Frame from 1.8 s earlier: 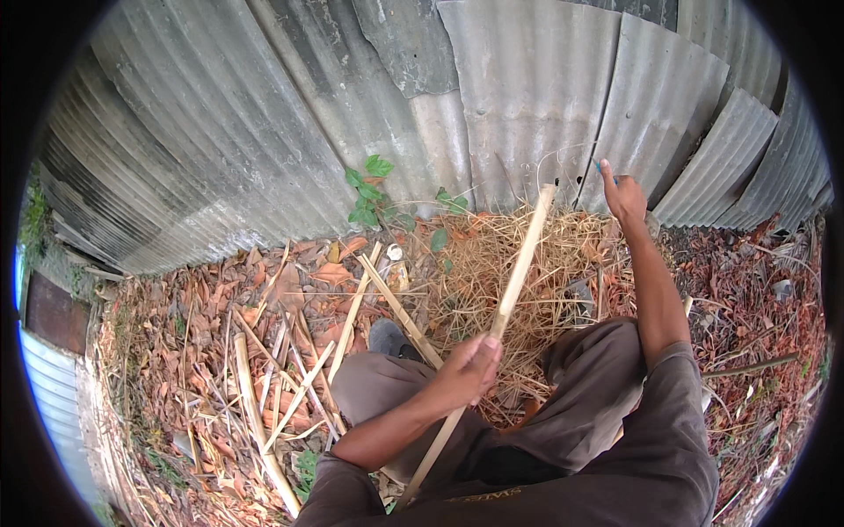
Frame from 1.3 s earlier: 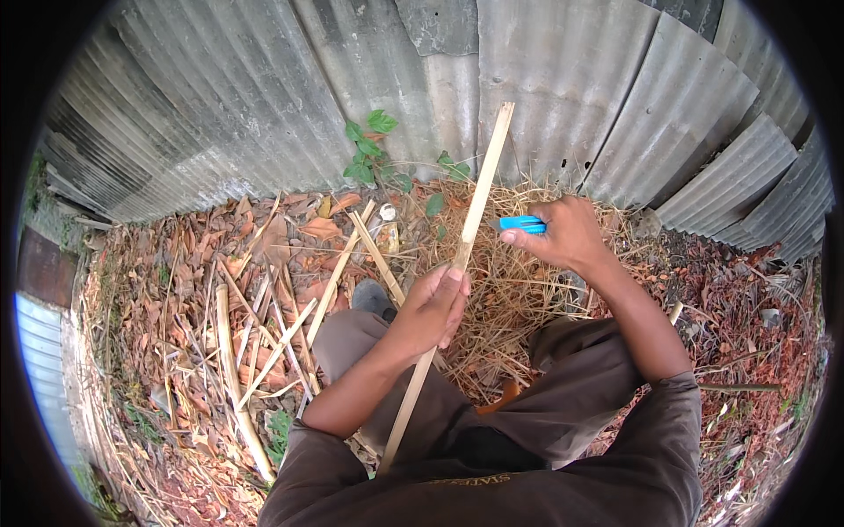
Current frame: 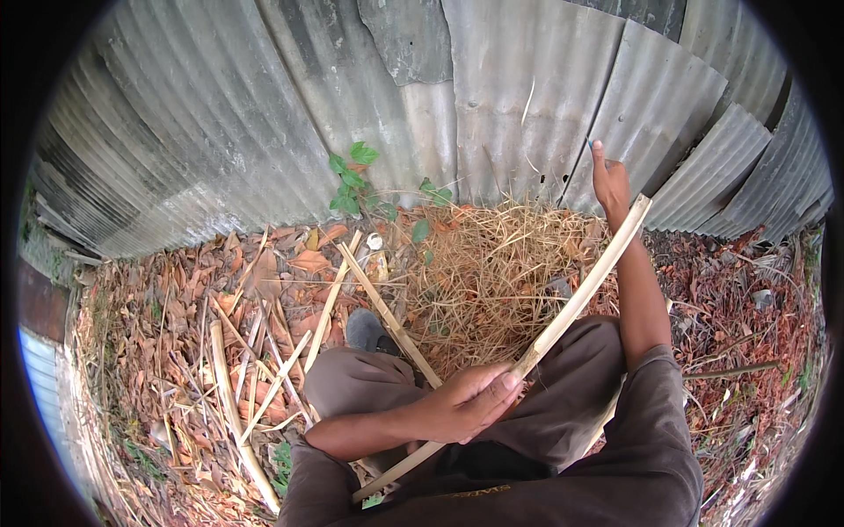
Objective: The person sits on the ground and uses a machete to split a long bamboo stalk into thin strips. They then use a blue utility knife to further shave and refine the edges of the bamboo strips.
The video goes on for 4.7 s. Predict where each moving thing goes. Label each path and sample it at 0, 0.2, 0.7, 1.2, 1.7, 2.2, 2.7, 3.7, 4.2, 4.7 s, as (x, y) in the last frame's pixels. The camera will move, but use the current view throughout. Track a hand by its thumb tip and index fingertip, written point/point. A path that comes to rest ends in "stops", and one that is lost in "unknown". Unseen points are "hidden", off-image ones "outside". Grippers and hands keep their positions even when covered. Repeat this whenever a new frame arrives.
long bamboo strip: (522, 369) (454, 296) (445, 285) (462, 298) (455, 280) (484, 292) (473, 305) (447, 294) (448, 292) (460, 304)
blue utility knife: (558, 171) (564, 162) (482, 249) (530, 167) (515, 220) (551, 164) (543, 192) (558, 188) (483, 265) (535, 174)
left hand: (520, 382)/(509, 406) (454, 300)/(471, 321) (440, 289)/(460, 281) (460, 305)/(477, 298) (451, 286)/(467, 279) (483, 304)/(494, 289) (471, 316)/(483, 298) (444, 303)/(454, 284) (455, 302)/(448, 268) (459, 320)/(454, 281)
right hand: (591, 143)/(595, 183) (560, 159)/(578, 196) (463, 272)/(507, 250) (507, 170)/(544, 187) (491, 233)/(532, 232) (519, 181)/(554, 196) (522, 197)/(555, 212) (537, 189)/(569, 210) (464, 288)/(509, 269) (505, 192)/(545, 203)

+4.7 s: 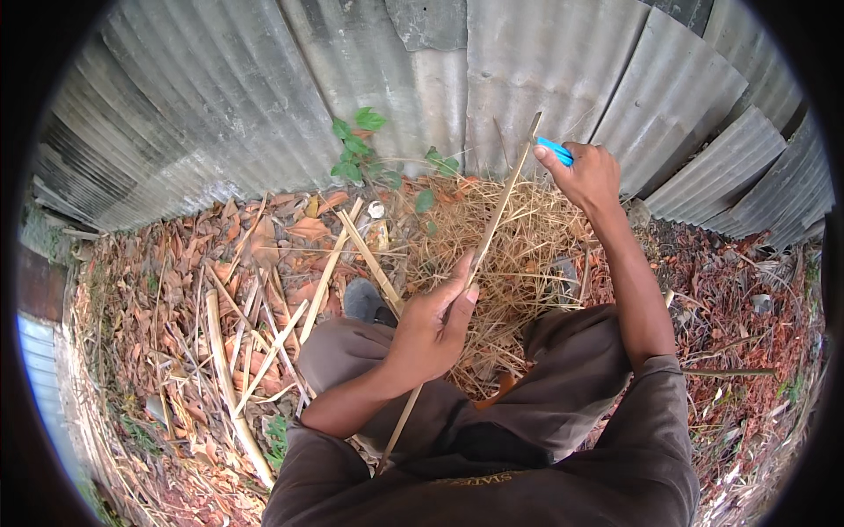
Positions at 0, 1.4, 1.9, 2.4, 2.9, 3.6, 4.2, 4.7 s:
long bamboo strip: (470, 279) (461, 256) (462, 263) (479, 271) (471, 269) (464, 278) (464, 281) (474, 299)
blue utility knife: (554, 150) (508, 214) (498, 224) (562, 144) (577, 168) (527, 190) (531, 173) (568, 151)
left hand: (468, 296)/(465, 254) (468, 265)/(463, 235) (460, 274)/(467, 247) (477, 286)/(490, 264) (470, 281)/(477, 255) (465, 290)/(471, 261) (466, 296)/(466, 262) (476, 314)/(477, 282)
right hand: (522, 165)/(561, 181) (486, 232)/(534, 221) (479, 240)/(522, 225) (541, 145)/(572, 163) (554, 163)/(577, 191) (506, 196)/(540, 197) (510, 178)/(547, 186) (542, 151)/(568, 173)

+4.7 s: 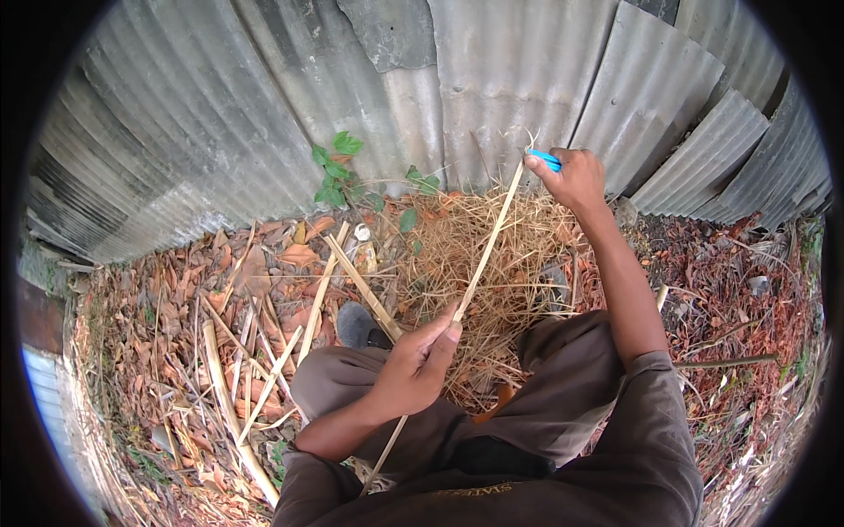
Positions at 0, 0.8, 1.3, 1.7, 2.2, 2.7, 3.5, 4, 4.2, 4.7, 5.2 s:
long bamboo strip: (456, 319) (441, 279) (440, 284) (431, 293) (483, 347) (438, 281) (467, 311) (433, 283) (447, 296) (431, 296) (461, 327)
blue utility knife: (543, 159) (483, 237) (482, 218) (472, 235) (573, 155) (478, 242) (560, 142) (471, 243) (508, 192) (478, 247) (472, 228)
left hand: (458, 334)/(458, 301) (442, 279)/(450, 257) (441, 298)/(441, 266) (431, 303)/(435, 271) (478, 366)/(491, 324) (432, 281)/(451, 300) (466, 319)/(474, 340) (425, 274)/(444, 300) (434, 292)/(446, 322) (421, 294)/(433, 322) (442, 321)/(452, 358)
right hand: (516, 163)/(546, 181) (463, 256)/(509, 243) (457, 241)/(503, 227) (454, 245)/(497, 233) (554, 134)/(575, 173) (462, 259)/(504, 240) (539, 128)/(565, 160) (451, 261)/(493, 243) (477, 212)/(520, 212) (455, 270)/(497, 250) (456, 232)/(507, 228)

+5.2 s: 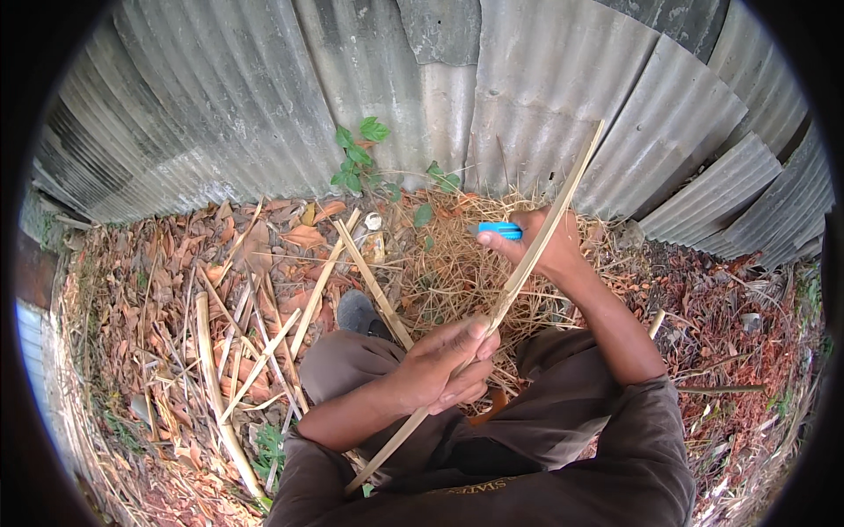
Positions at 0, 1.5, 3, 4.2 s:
long bamboo strip: (492, 325) (452, 269) (463, 286) (462, 275)
blue utility knife: (498, 231) (575, 194) (520, 221) (508, 237)
left hand: (474, 318)/(479, 356) (453, 272)/(465, 292) (469, 298)/(462, 255) (465, 284)/(472, 258)
right hand: (484, 233)/(530, 235) (555, 193)/(576, 212) (495, 238)/(540, 233) (486, 254)/(525, 243)

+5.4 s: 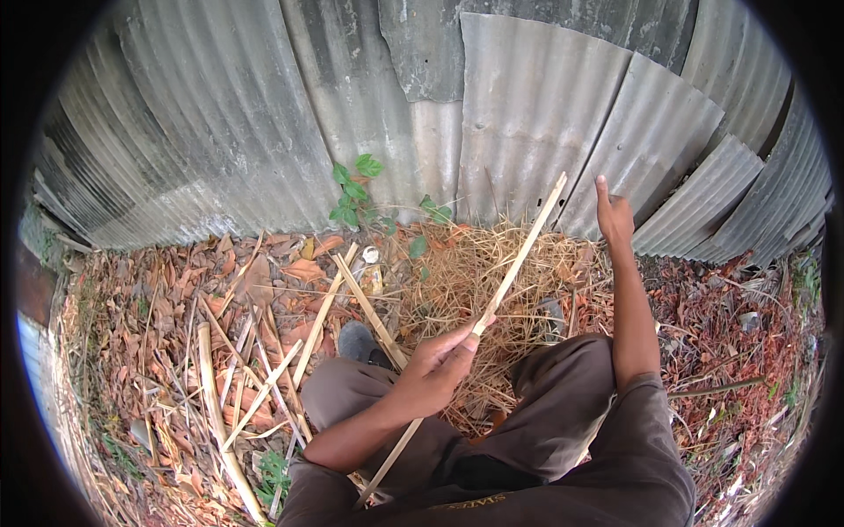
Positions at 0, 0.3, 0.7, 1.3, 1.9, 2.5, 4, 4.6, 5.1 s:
long bamboo strip: (479, 328) (457, 308) (459, 315) (459, 330) (473, 328) (457, 316) (459, 312) (457, 320) (458, 326)
blue utility knife: (513, 256) (516, 254) (507, 257) (519, 250) (590, 213) (498, 276) (501, 273) (503, 267) (509, 268)
left hand: (477, 342)/(491, 314) (460, 318)/(465, 292) (462, 324)/(467, 296) (463, 342)/(465, 311) (474, 342)/(477, 312) (458, 324)/(464, 297) (461, 323)/(465, 294) (460, 331)/(459, 304) (459, 338)/(458, 311)
right hand: (591, 177)/(595, 207) (496, 263)/(532, 257) (489, 264)/(527, 257) (499, 260)/(536, 261) (575, 189)/(587, 221) (481, 288)/(518, 280) (485, 282)/(528, 275) (487, 273)/(524, 266) (493, 276)/(529, 272)

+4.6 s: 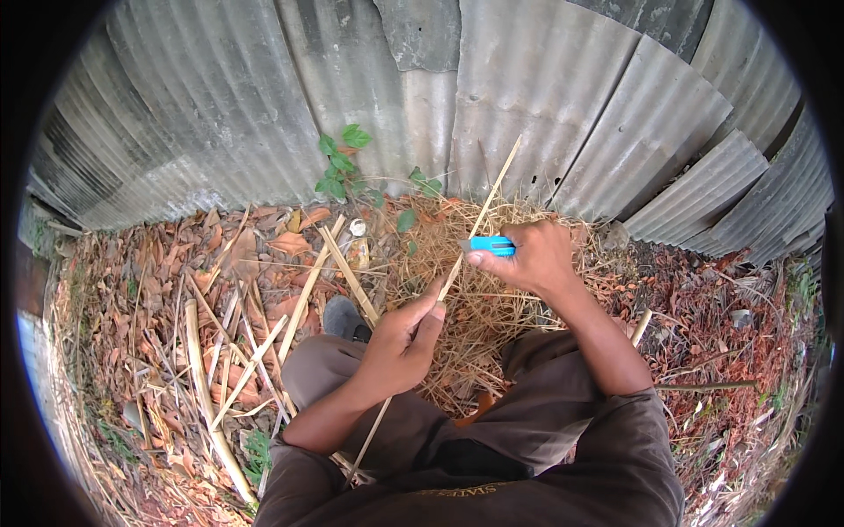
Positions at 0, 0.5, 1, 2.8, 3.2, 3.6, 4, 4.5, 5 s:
long bamboo strip: (439, 300) (441, 307) (444, 310) (453, 313) (432, 279) (436, 288) (445, 310) (446, 312) (466, 316)
blue utility knife: (491, 245) (498, 246) (519, 217) (564, 168) (520, 224) (490, 240) (511, 222) (501, 248) (599, 179)
left hand: (442, 313)/(442, 284) (441, 321)/(441, 291) (446, 324)/(449, 292) (452, 331)/(453, 296) (429, 280)/(451, 288) (427, 283)/(437, 313) (438, 300)/(443, 330) (441, 308)/(446, 342) (463, 317)/(464, 351)
right hand: (473, 251)/(514, 244) (480, 254)/(519, 251) (491, 233)/(532, 236) (545, 164)/(566, 193) (496, 229)/(529, 242) (467, 257)/(510, 248) (484, 236)/(525, 237) (487, 239)/(525, 243) (572, 162)/(586, 196)

